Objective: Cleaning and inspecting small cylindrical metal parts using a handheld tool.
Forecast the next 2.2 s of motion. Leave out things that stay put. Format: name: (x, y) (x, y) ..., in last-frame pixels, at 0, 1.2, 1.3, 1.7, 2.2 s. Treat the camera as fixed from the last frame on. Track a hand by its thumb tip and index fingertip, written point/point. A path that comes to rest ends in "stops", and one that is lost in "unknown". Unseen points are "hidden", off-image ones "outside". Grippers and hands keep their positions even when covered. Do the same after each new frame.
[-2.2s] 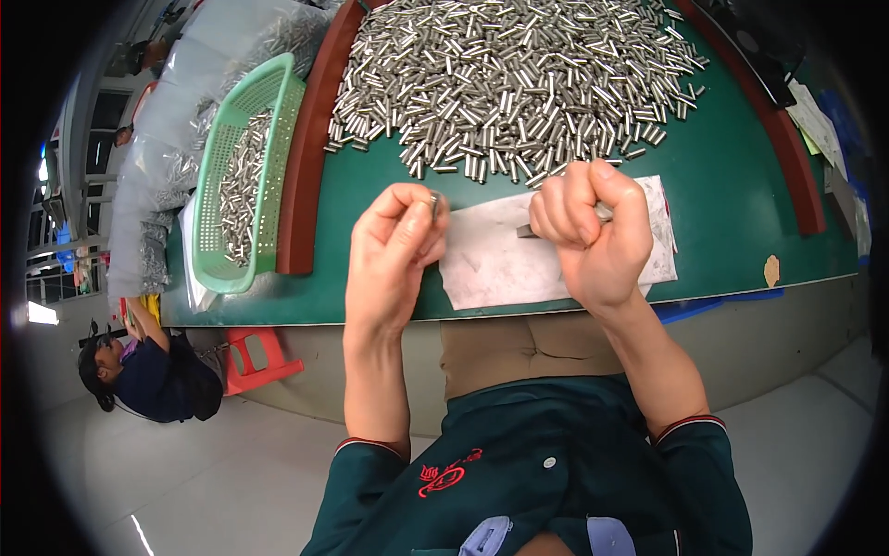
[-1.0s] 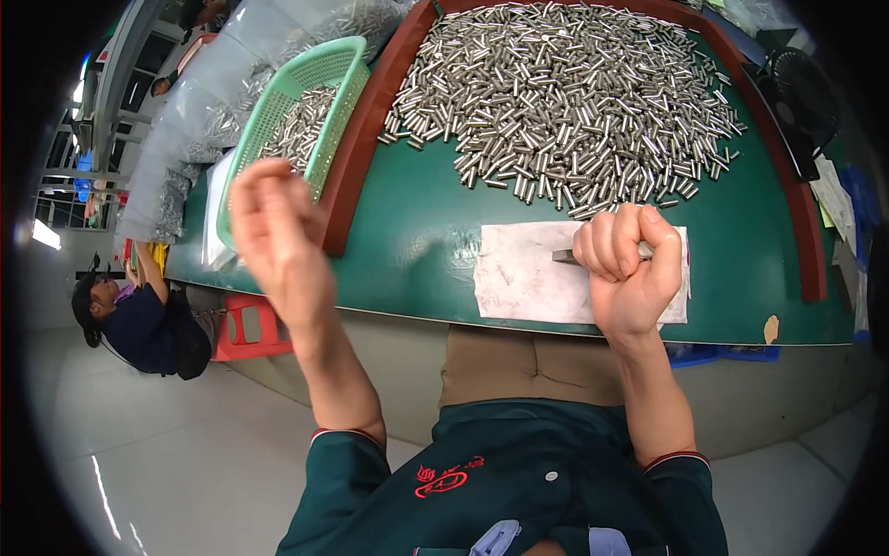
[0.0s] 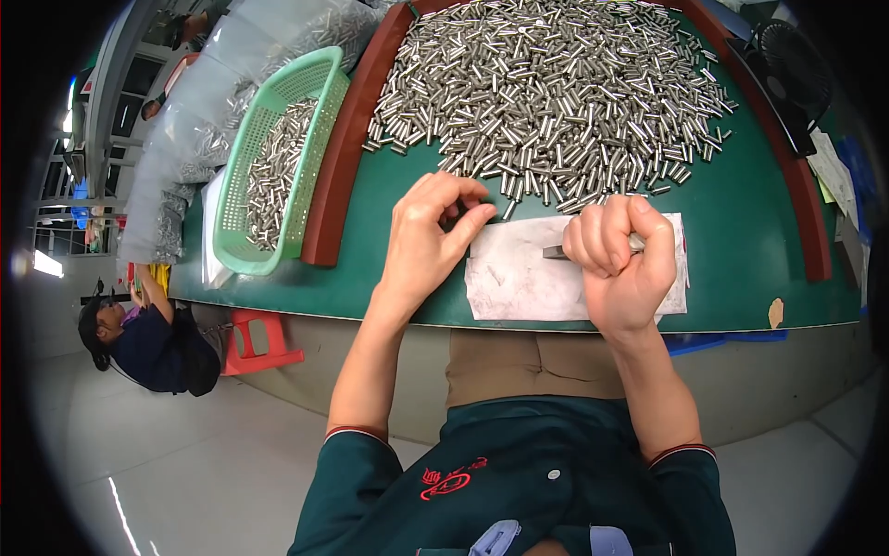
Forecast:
small steel pin: (485, 203) (453, 185) (405, 185) hidden hidden
left hand: (482, 209)/(472, 199) (428, 172)/(457, 176) (384, 157)/(413, 169) (464, 180)/(436, 176) (450, 190)/(455, 183)

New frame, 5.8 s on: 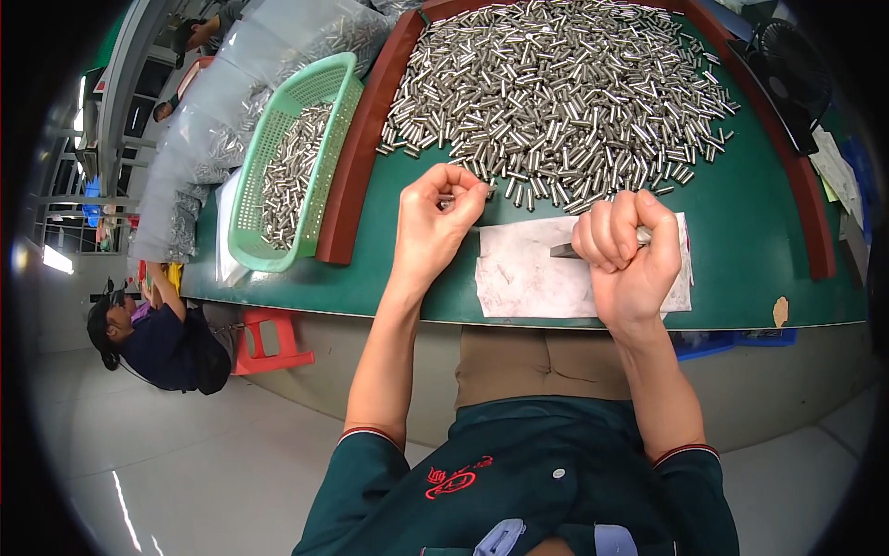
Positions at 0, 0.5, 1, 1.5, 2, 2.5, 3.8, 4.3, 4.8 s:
small steel pin: (488, 192) (471, 181) hidden hidden hidden hidden hidden hidden hidden
small steel pin: hidden hidden hidden (460, 179) (458, 183) (435, 197) hidden hidden hidden
small steel pin: hidden hidden hidden hidden hidden hidden (460, 189) (453, 188) (439, 188)
left hand: (481, 187)/(476, 192) (458, 183)/(469, 173) (475, 187)/(471, 183) (453, 181)/(456, 178) (448, 178)/(464, 178) (422, 161)/(449, 182) (446, 184)/(461, 177) (445, 184)/(461, 178) (427, 169)/(451, 181)

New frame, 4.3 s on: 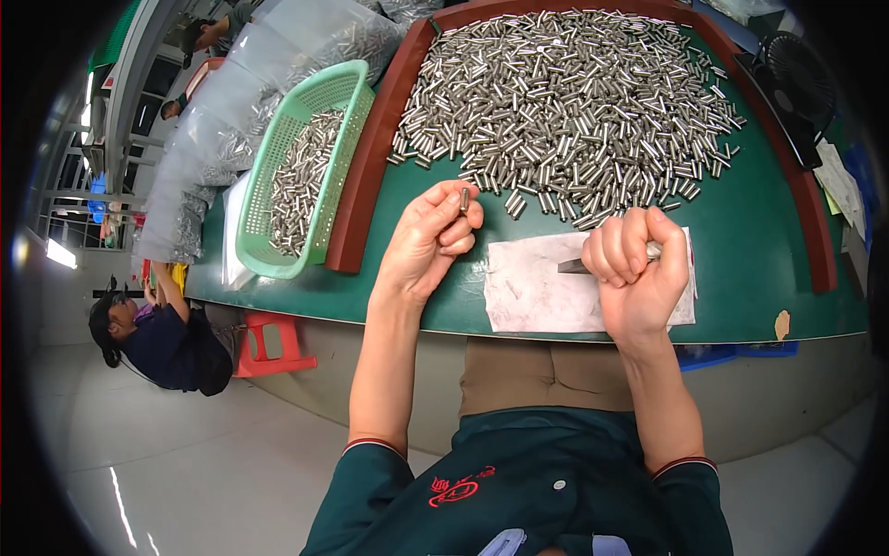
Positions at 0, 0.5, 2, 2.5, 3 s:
left hand: (456, 196)/(472, 191) (438, 181)/(461, 194) (461, 193)/(477, 192) (459, 190)/(478, 191) (467, 197)/(483, 195)

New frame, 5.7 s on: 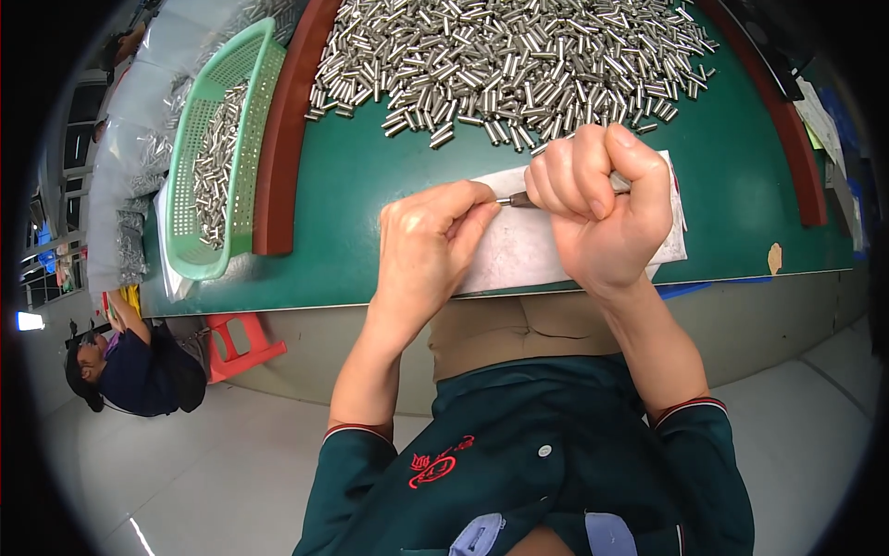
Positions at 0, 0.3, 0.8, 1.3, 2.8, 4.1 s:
small steel pin: (501, 202) (503, 204) (485, 185) (404, 179) hidden hidden
left hand: (483, 206)/(478, 202) (483, 207)/(477, 209) (472, 195)/(463, 197) (375, 136)/(408, 162) (401, 121)/(402, 149) (408, 138)/(424, 127)
right hand: (608, 129)/(607, 204) (572, 130)/(583, 211) (572, 155)/(578, 206) (581, 148)/(588, 211) (586, 140)/(589, 205) (595, 138)/(594, 204)

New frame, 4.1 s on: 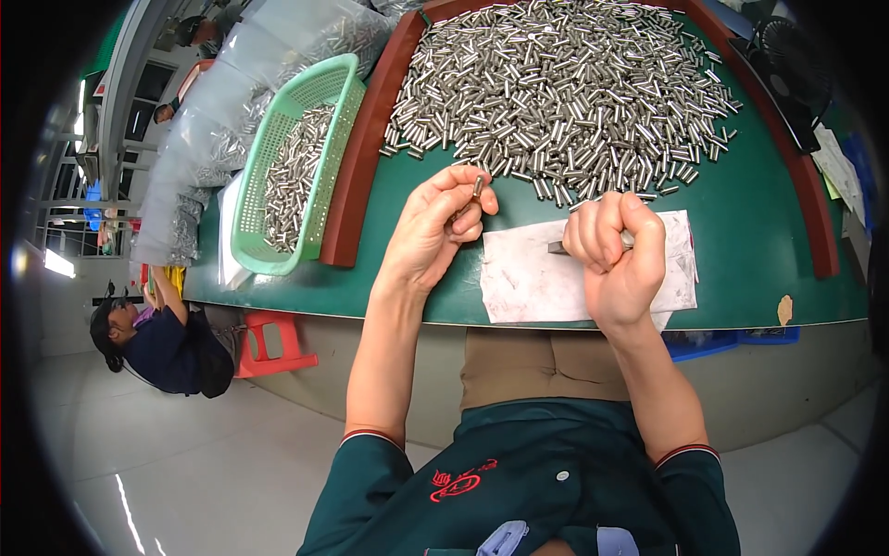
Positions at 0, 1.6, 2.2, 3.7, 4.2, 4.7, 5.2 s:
small steel pin: (478, 188) (536, 253) (535, 250) hidden hidden hidden hidden
small steel pin: hidden hidden hidden hidden (462, 174) (466, 190) (464, 193)
left hand: (470, 186)/(484, 178) (524, 258)/(514, 256) (524, 254)/(514, 253) (316, 185)/(339, 175) (436, 184)/(427, 174) (459, 193)/(468, 184) (454, 189)/(473, 189)

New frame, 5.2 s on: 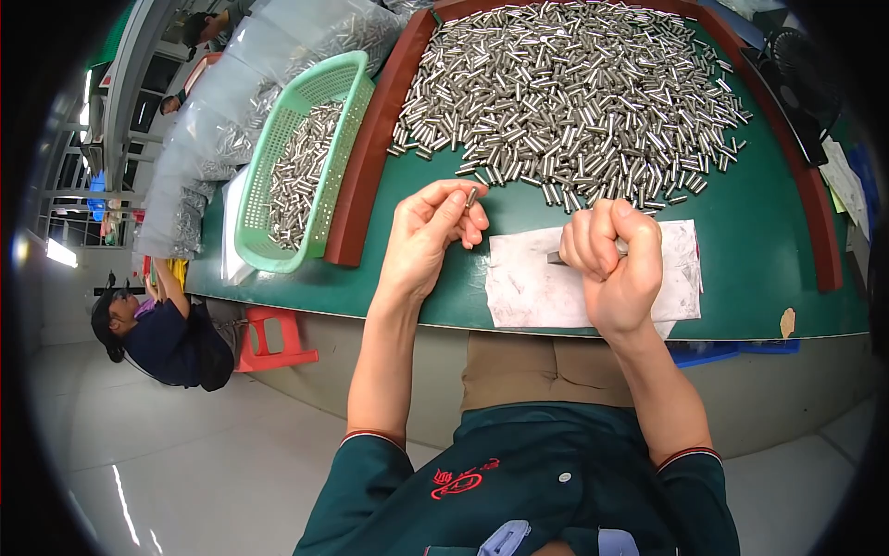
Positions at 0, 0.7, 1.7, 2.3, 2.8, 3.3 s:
small steel pin: (471, 197) (542, 272) (545, 263) (545, 266) (545, 261) (491, 226)
left hand: (461, 193)/(481, 193) (531, 272)/(526, 264) (533, 267)/(530, 260) (533, 269)/(531, 263) (534, 265)/(527, 260) (478, 213)/(502, 214)

